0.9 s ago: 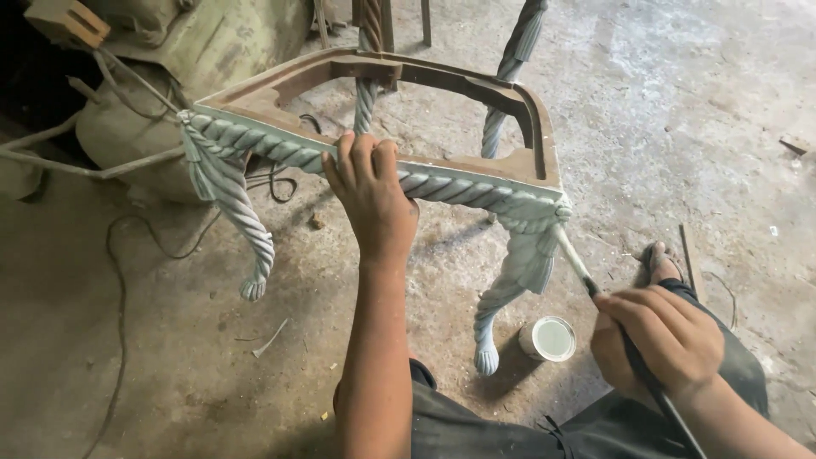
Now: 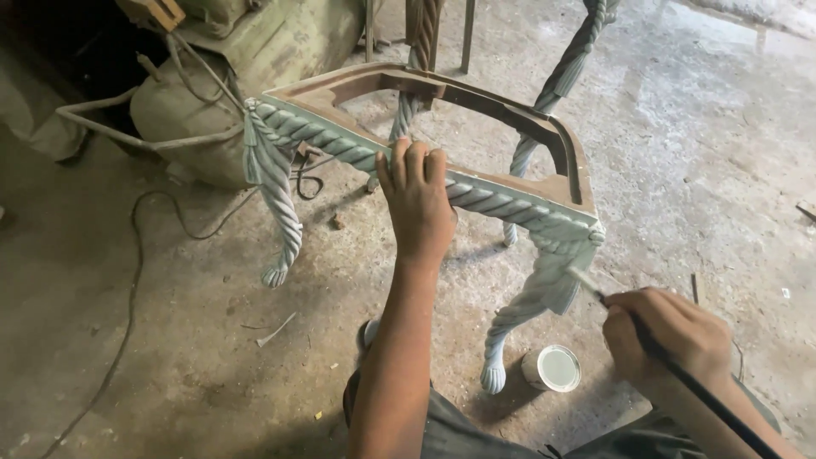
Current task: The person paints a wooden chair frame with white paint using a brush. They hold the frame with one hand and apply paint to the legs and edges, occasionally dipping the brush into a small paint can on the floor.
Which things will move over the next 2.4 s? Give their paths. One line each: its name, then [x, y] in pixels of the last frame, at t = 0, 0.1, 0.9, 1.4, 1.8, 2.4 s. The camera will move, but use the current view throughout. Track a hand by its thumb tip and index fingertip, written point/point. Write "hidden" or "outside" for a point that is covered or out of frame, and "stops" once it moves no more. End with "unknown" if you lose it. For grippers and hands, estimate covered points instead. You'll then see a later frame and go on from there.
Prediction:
carved wooden chair frame: [423, 163] [423, 164] [422, 175] [434, 191] [447, 195] [454, 204]
black-handled paintbrush: [668, 360] [677, 355] [662, 378] [759, 362] [639, 372] [604, 350]
left hand: [424, 178]/[441, 162] [426, 178]/[441, 160] [429, 182]/[437, 177] [417, 211]/[433, 198] [402, 223]/[409, 200] [395, 236]/[400, 223]
right hand: [623, 309]/[605, 314] [634, 292]/[616, 299] [637, 344]/[621, 346] [761, 364]/[739, 350] [618, 345]/[611, 351] [582, 339]/[587, 356]

